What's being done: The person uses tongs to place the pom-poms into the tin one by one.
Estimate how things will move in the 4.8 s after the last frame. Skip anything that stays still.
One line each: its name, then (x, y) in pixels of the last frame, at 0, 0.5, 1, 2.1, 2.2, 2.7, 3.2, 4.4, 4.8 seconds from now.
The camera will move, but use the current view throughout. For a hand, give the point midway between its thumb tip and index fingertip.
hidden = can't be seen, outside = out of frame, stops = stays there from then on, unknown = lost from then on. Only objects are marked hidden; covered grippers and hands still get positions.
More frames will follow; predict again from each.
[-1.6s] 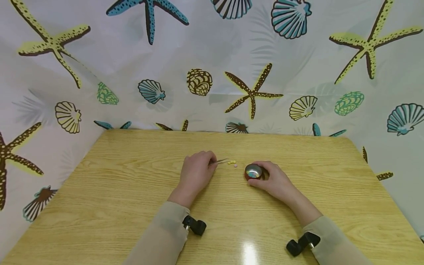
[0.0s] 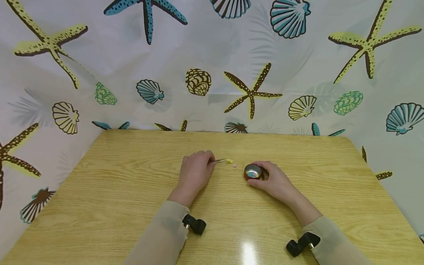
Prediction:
small metal tongs: (218, 160) (219, 159) (225, 156) (241, 167) (241, 167) (237, 165) (223, 156) (215, 158) (215, 160)
yellow pom-pom: (227, 160) (227, 158) (234, 155) (249, 167) (249, 168) hidden hidden hidden hidden
left hand: (204, 160) (204, 158) (209, 157) (223, 165) (223, 165) (219, 163) (207, 157) (201, 158) (201, 159)

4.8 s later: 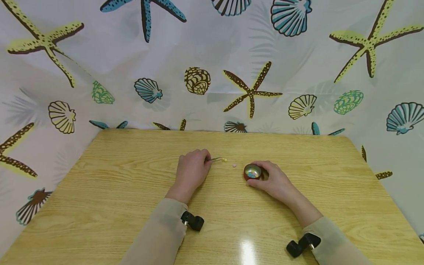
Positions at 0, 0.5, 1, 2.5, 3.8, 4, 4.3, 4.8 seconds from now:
small metal tongs: (215, 160) (213, 159) (213, 160) (218, 161) (214, 159) (209, 160) (202, 163) (201, 166)
yellow pom-pom: (223, 159) (221, 158) (221, 158) (226, 161) (212, 165) stops
left hand: (200, 158) (199, 158) (199, 158) (203, 161) (200, 159) (195, 160) (189, 163) (187, 165)

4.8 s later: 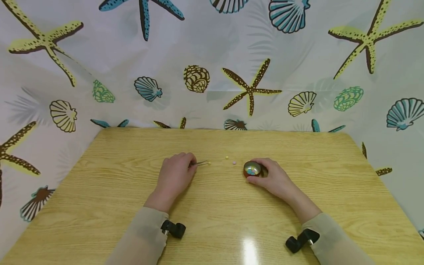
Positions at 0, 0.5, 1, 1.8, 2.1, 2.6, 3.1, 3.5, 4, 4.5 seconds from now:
small metal tongs: (201, 163) (202, 161) (220, 157) (238, 165) (239, 166) (236, 163) (228, 160) (225, 161) stops
yellow pom-pom: (209, 163) (211, 160) (229, 155) (248, 164) (249, 166) hidden hidden hidden hidden hidden
left hand: (187, 163) (189, 161) (205, 158) (222, 163) (222, 163) (219, 161) (212, 159) (210, 160) stops

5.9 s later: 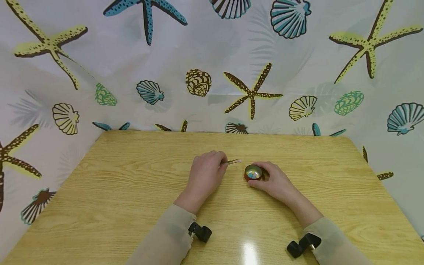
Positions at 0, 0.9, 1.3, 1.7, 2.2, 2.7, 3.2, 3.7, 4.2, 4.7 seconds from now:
small metal tongs: (231, 162) (245, 167) (245, 168) (243, 167) (232, 160) (224, 158) (221, 159) stops
pink pom-pom: (240, 160) (255, 166) (255, 169) hidden hidden hidden hidden hidden hidden hidden
left hand: (215, 161) (227, 165) (227, 166) (226, 165) (216, 159) (209, 158) (207, 159) stops

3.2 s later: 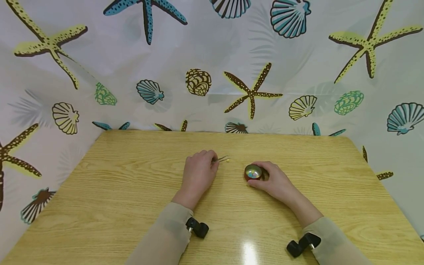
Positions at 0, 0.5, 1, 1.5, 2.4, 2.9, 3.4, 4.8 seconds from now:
small metal tongs: (221, 159) (220, 160) (220, 161) (220, 160) (232, 159) (243, 164) (246, 169) (227, 165)
yellow pom-pom: (228, 160) (228, 160) (227, 160) (228, 160) (241, 156) (252, 163) (255, 169) hidden
left hand: (206, 159) (206, 160) (206, 161) (206, 160) (217, 158) (225, 163) (229, 167) (212, 164)

